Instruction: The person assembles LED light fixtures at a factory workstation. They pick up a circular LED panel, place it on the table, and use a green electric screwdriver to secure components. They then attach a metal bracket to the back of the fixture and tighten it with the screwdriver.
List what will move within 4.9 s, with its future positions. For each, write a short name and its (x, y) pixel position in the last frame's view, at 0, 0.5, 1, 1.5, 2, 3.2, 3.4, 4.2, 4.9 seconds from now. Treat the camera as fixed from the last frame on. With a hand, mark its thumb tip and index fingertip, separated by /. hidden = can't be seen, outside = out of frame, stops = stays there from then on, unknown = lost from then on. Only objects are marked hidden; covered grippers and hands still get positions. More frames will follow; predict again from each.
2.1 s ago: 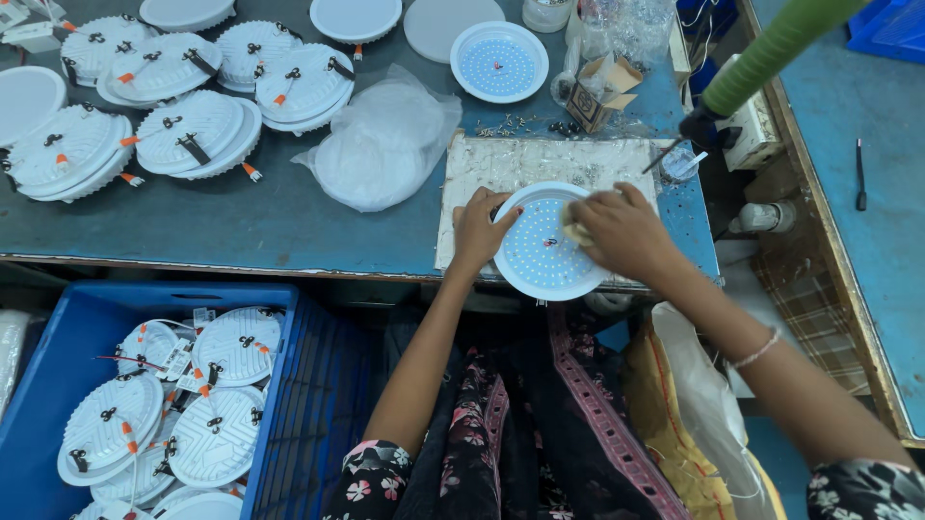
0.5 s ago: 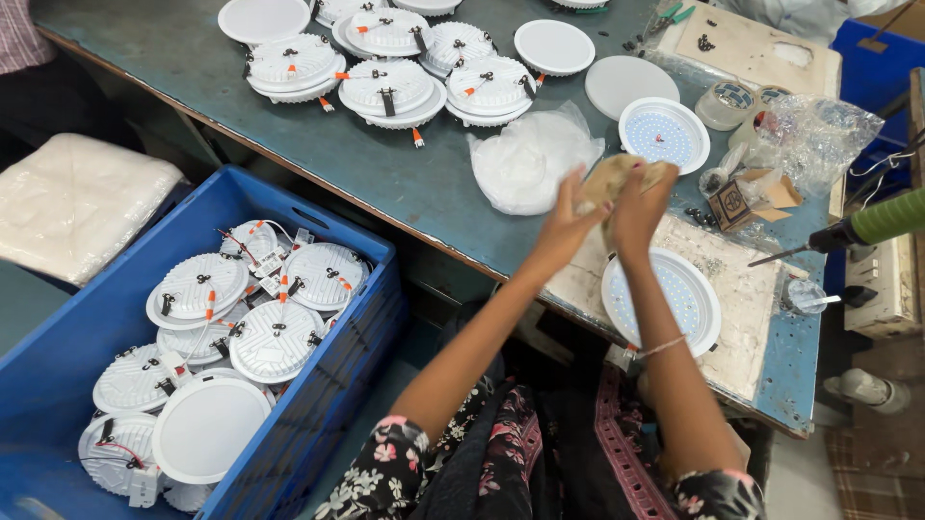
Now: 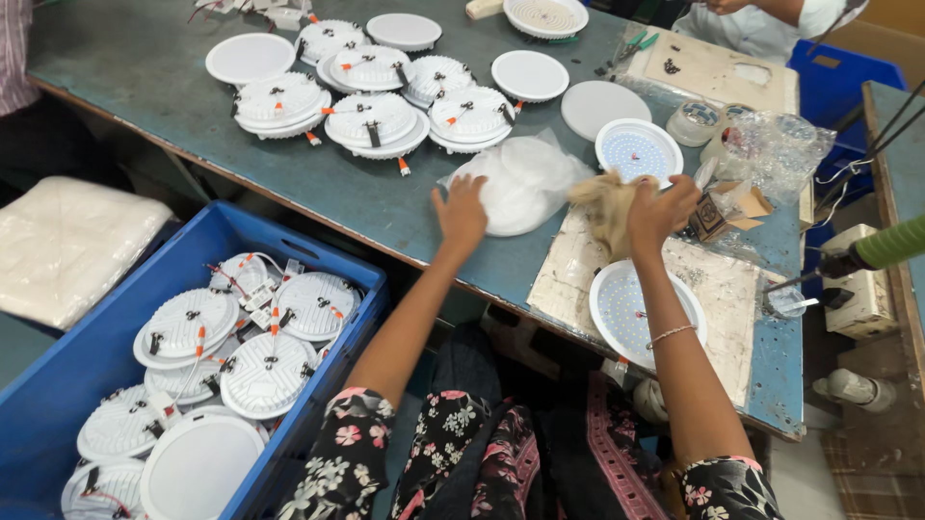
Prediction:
round white LED fixture housing: (645, 313) (645, 313) (645, 313) (645, 313) (645, 313) (645, 313) (645, 313) (671, 318) (670, 341)
white diffuser disc: hidden hidden hidden (647, 181) (580, 375) (619, 371) (637, 390) (684, 401) (651, 374)
clear plastic bag of diffusers: (517, 185) (500, 187) (500, 189) (499, 180) (509, 183) stops
left hand: (475, 206)/(481, 178) (451, 205)/(467, 188) (451, 204)/(465, 189) (453, 205)/(467, 189) (471, 234)/(462, 205) (585, 378)/(591, 367) (602, 381)/(612, 369) (663, 297)/(643, 283) (647, 337)/(691, 318)
right hand: (647, 185)/(672, 180) (562, 171)/(558, 168) (547, 179)/(546, 175) (671, 191)/(675, 179) (616, 359)/(614, 353) (709, 415)/(710, 409) (667, 419)/(669, 393) (715, 456)/(716, 435) (674, 421)/(670, 396)

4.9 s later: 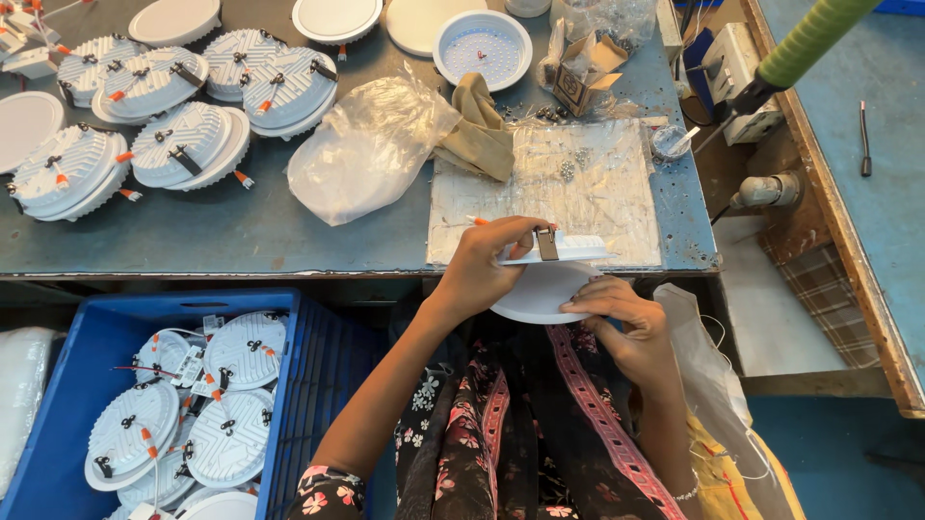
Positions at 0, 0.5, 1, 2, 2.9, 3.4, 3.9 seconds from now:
round white LED fixture housing: (552, 251) (556, 253) (558, 251) (559, 220) (526, 235) (538, 259) (547, 271)
white diffuser disc: (546, 292) (548, 290) (551, 284) (559, 230) (531, 241) hidden hidden
left hand: (524, 261)/(552, 224) (530, 262)/(554, 225) (542, 255)/(542, 233) (563, 237)/(572, 202) (513, 231)/(490, 174) (545, 281)/(543, 210) (543, 279)/(548, 238)
right hand: (585, 325)/(569, 306) (585, 317)/(569, 298) (584, 302)/(569, 284) (566, 237)/(585, 218) (578, 263)/(602, 216) (548, 276)/(549, 247) (558, 250)/(560, 250)

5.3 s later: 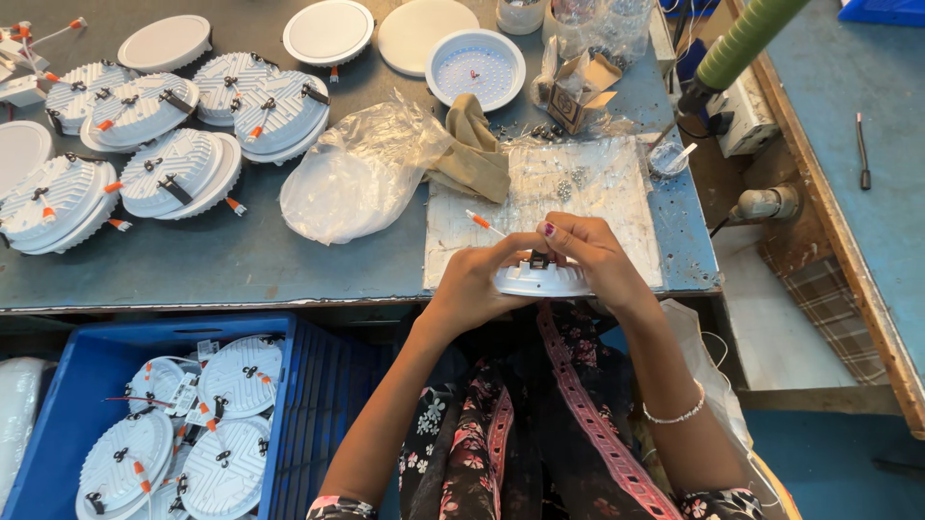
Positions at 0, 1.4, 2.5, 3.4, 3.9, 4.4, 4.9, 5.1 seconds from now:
green electric screwdriver: (740, 43) (740, 43) (740, 43) (746, 16) (835, 208) (799, 257) (788, 249) (790, 248)
left hand: (541, 296)/(541, 240) (555, 294)/(559, 258) (562, 295)/(554, 254) stops
right hand: (547, 226)/(552, 258) (597, 267)/(590, 263) (564, 289)/(567, 283) (762, 14)/outside outside/(869, 157) outside/(829, 214) outside/(800, 208) outside/(816, 207)

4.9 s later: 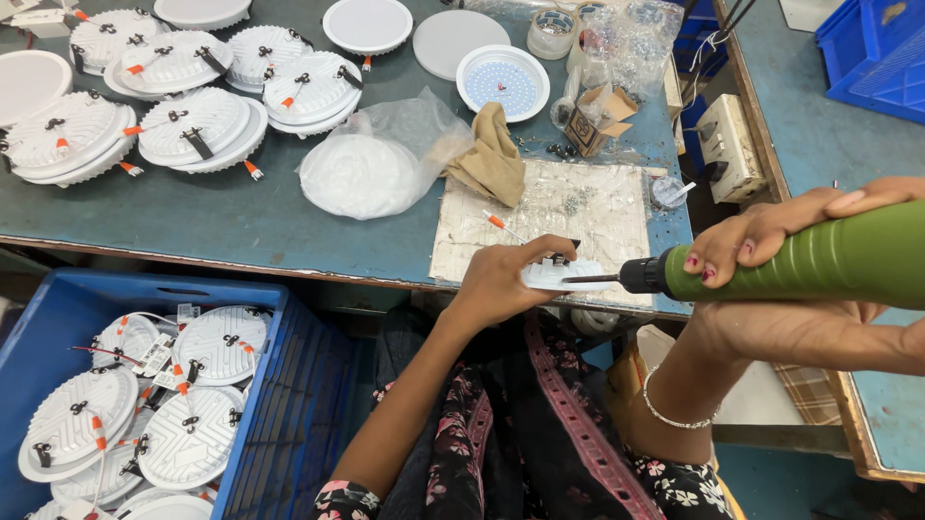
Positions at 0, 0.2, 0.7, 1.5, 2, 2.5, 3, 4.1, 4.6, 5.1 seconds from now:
round white LED fixture housing: (561, 274) (562, 273) (561, 271) (557, 266) (555, 263) (558, 260) (557, 260) (515, 241) (529, 258) (546, 270)
green electric screwdriver: (795, 261) (796, 261) (792, 267) (813, 236) (844, 235) (808, 228) (776, 224) (849, 132) outside outside
left hand: (567, 289)/(568, 254) (568, 289)/(566, 253) (574, 286)/(568, 251) (569, 280)/(561, 246) (567, 280)/(560, 244) (569, 276)/(560, 241) (570, 274)/(561, 240) (503, 229)/(481, 184) (479, 242)/(472, 220) (538, 289)/(549, 231)
right hand: outside/(807, 230) outside/(821, 231) outside/(800, 241) outside/(782, 205) outside/(808, 193) outside/(785, 202) outside/(786, 198) (814, 94)/(814, 97) (575, 284)/(581, 254) (569, 297)/(555, 259)

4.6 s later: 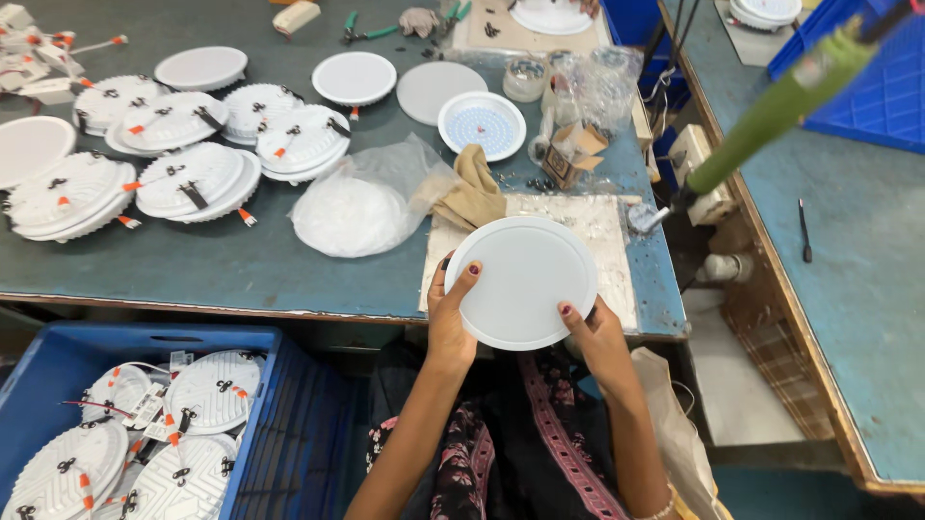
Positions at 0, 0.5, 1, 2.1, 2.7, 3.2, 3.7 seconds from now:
round white LED fixture housing: (520, 283) (536, 293) (546, 305) (539, 302) (540, 300) (537, 302) (534, 304)
left hand: (472, 270)/(466, 250) (530, 311)/(536, 255) (534, 318)/(550, 264) (536, 316)/(537, 282) (537, 314)/(538, 281) (537, 314)/(535, 286) (533, 316)/(530, 286)
right hand: (565, 305)/(570, 278) (559, 316)/(544, 282) (542, 335)/(541, 289) (553, 231)/(543, 242) (582, 230)/(584, 226) (585, 237)/(585, 239) (579, 276)/(573, 271)

